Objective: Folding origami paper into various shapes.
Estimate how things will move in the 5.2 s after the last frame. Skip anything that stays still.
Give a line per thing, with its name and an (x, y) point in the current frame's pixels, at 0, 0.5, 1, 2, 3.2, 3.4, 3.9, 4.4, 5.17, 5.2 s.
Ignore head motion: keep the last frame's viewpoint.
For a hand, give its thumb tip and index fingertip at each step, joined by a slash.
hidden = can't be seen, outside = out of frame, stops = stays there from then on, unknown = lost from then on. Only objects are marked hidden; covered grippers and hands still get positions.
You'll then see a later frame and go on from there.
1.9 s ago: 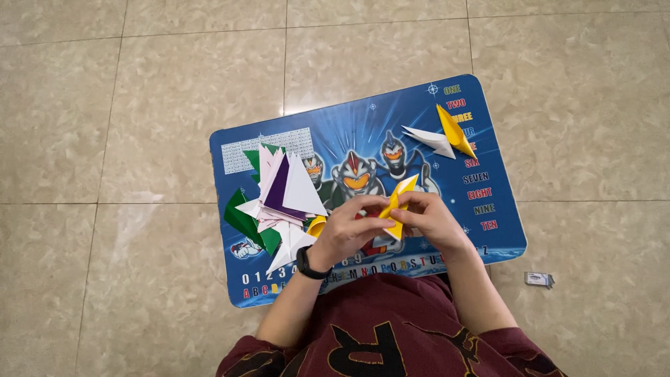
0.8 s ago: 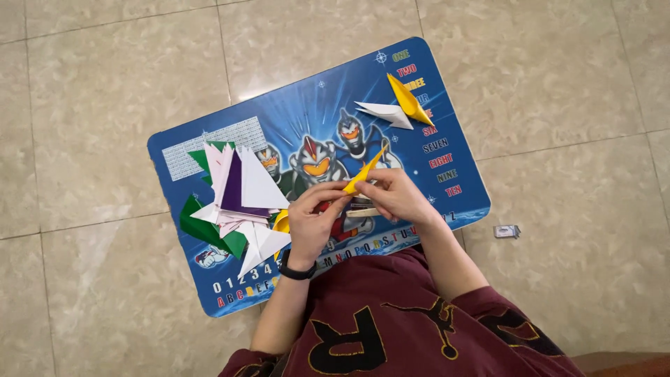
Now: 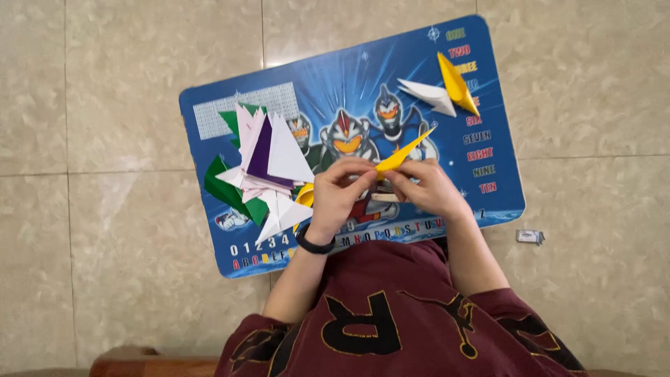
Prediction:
yellow folded paper petal: (402, 153) (405, 151) (403, 156) (411, 148) (423, 143) (418, 144) (389, 141) (360, 129) (375, 133) (376, 134)
small cream stapler: (385, 194) (385, 194) (385, 194) (385, 194) (385, 194) (385, 194) (385, 194) (390, 179) (401, 174) (401, 174)
left hand: (379, 177)/(375, 170) (383, 175)/(380, 171) (379, 177)/(374, 172) (383, 173)/(383, 164) (383, 171)/(375, 158) (376, 164)/(373, 158) (363, 157)/(363, 155) (341, 152)/(339, 143) (354, 148)/(352, 146) (355, 148)/(352, 146)
right hand: (387, 173)/(397, 196) (390, 171)/(392, 186) (390, 177)/(389, 181) (390, 174)/(387, 167) (401, 151)/(404, 162) (394, 158)/(399, 162) (394, 163)/(395, 148) (371, 192)/(378, 159) (384, 187)/(385, 165) (384, 187)/(385, 167)

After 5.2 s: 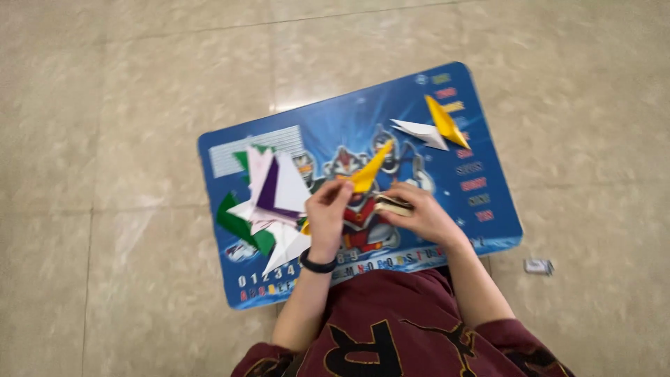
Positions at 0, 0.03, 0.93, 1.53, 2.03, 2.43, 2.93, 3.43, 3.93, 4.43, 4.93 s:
yellow folded paper petal: (370, 171) (370, 171) (387, 178) (402, 192) (404, 203) (403, 192) (368, 188) (391, 189) (418, 182) (418, 186) (423, 193)
small cream stapler: (394, 206) (394, 206) (393, 206) (393, 213) (391, 215) (397, 212) (398, 214) (387, 219) (395, 221) stops
left hand: (351, 185)/(349, 183) (352, 185)/(350, 183) (360, 193)/(359, 190) (371, 206)/(370, 200) (386, 225)/(379, 201) (380, 216)/(380, 196) (358, 202)/(355, 190) (382, 208)/(378, 191) (392, 213)/(396, 199) (387, 206)/(389, 202) (382, 202)/(385, 199)
right hand: (381, 219)/(382, 199) (382, 219)/(382, 201) (393, 225)/(396, 190) (394, 231)/(396, 203) (388, 231)/(393, 209) (395, 228)/(397, 210) (396, 229)/(396, 204) (400, 218)/(389, 202) (411, 197)/(404, 204) (401, 208)/(406, 223) (399, 208)/(404, 220)

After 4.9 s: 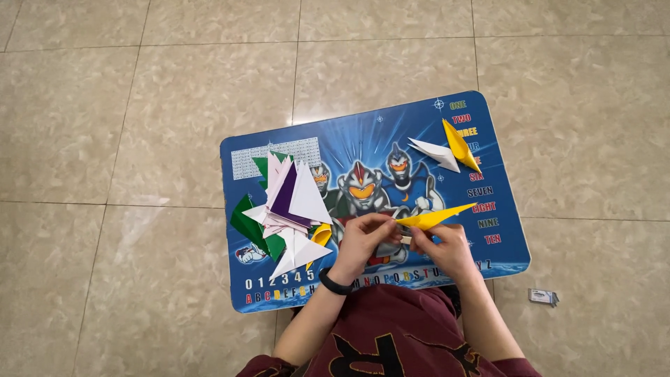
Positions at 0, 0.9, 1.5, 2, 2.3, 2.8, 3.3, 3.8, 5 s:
yellow folded paper petal: (432, 218) (400, 234) (397, 233) (391, 230) (394, 240) (398, 236) (389, 230) (385, 230) (389, 222)
left hand: (392, 223)/(395, 221) (373, 209)/(375, 213) (370, 206)/(368, 214) (397, 229)/(403, 223) (376, 218)/(380, 219) (392, 227)/(391, 226) (370, 205)/(375, 204) (362, 203)/(369, 202) (382, 215)/(381, 209)
right hand: (409, 230)/(413, 243) (388, 236)/(395, 237) (383, 239)/(387, 235) (391, 247)/(397, 263) (401, 251)/(404, 269) (408, 247)/(411, 264) (392, 246)/(406, 252) (391, 247)/(403, 254) (391, 245)/(396, 241)

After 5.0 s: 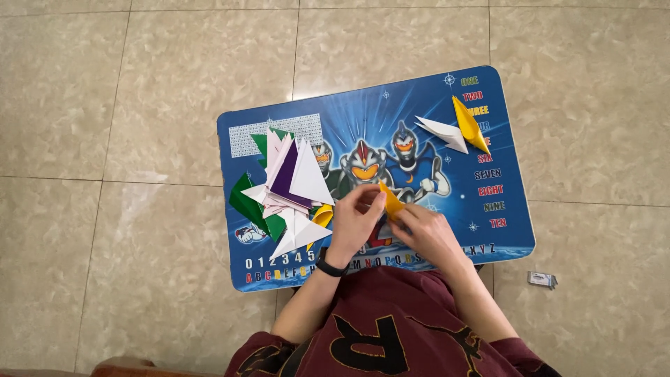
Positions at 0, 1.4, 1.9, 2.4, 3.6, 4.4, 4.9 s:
yellow folded paper petal: (392, 202) (381, 200) (385, 193) (377, 195) (371, 188) (373, 204) (376, 203)
yellow folded paper petal: (470, 126) (470, 126) (470, 126) (470, 126) (399, 182) (390, 200) (386, 201)
left hand: (385, 195)/(384, 189) (353, 183)/(365, 190) (334, 183)/(341, 179) (398, 212)/(395, 218) (391, 201)/(394, 214) (399, 216)/(399, 224) (402, 217)/(402, 219)
right hand: (392, 225)/(398, 221) (410, 213)/(405, 205) (412, 211)/(408, 202) (419, 195)/(421, 186) (413, 202)/(411, 183) (410, 211)/(401, 194) (407, 211)/(393, 198)

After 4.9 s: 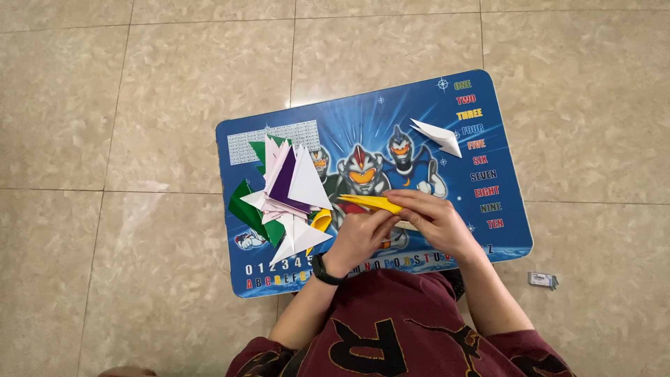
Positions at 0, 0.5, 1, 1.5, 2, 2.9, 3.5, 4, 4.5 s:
yellow folded paper petal: (371, 204) (366, 191) (366, 187) (367, 182) hidden hidden hidden hidden hidden
yellow folded paper petal: (379, 201) (374, 191) (370, 187) (370, 182) (487, 108) (460, 121) stops
yellow folded paper petal: (321, 221) (321, 221) (321, 221) (321, 221) (321, 221) (321, 221) (321, 221) (332, 207) (360, 201)
white folded paper triangle: (307, 183) (307, 183) (307, 183) (307, 183) (307, 183) (299, 182) (291, 183) (300, 181) (300, 181)
left hand: (397, 217)/(397, 219) (386, 205)/(389, 212) (388, 203)/(385, 216) (383, 200)/(382, 196) (322, 184)/(314, 169) (302, 184)/(294, 171) (282, 178)/(280, 179) (339, 216)/(335, 197) (357, 203)/(360, 197)
right hand: (402, 211)/(388, 199) (403, 207)/(395, 186) (401, 204)/(397, 196) (398, 204)/(395, 198) (499, 144)/(503, 139) (480, 158)/(479, 150) (436, 175)/(432, 169) (351, 210)/(343, 196) (366, 208)/(364, 195)

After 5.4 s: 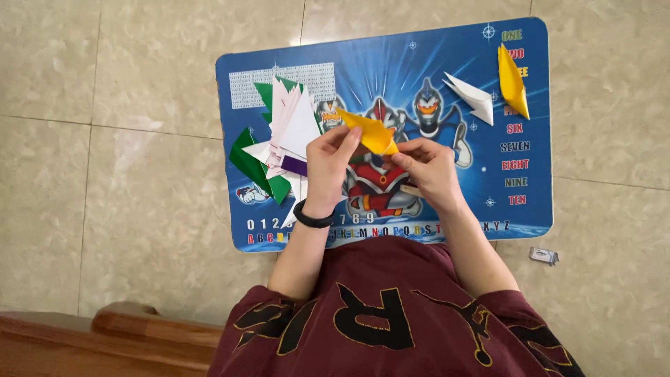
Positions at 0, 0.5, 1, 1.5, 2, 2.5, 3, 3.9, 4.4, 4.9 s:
yellow folded paper petal: (512, 82) (512, 82) (512, 82) (521, 78) (431, 124) (416, 116) (513, 74) (497, 92) stops
yellow folded paper petal: (371, 132) (386, 118) (386, 131) (403, 126) (408, 129) (404, 119) hidden hidden hidden hidden
left hand: (356, 132)/(360, 129) (400, 149)/(391, 121) (406, 155)/(395, 168) (417, 146)/(412, 157) (426, 152)/(426, 164) (419, 145)/(422, 161) (382, 139)/(391, 128) (291, 136)/(292, 123) (321, 198)/(322, 185) (351, 205)/(351, 201)
right hand: (391, 156)/(395, 146) (410, 146)/(406, 143) (416, 148)/(420, 133) (521, 114)/(528, 103) (447, 145)/(448, 134) (432, 147)/(433, 137) (508, 112)/(518, 103) (471, 124)/(491, 104) (412, 172)/(412, 165) (394, 193)/(389, 186)

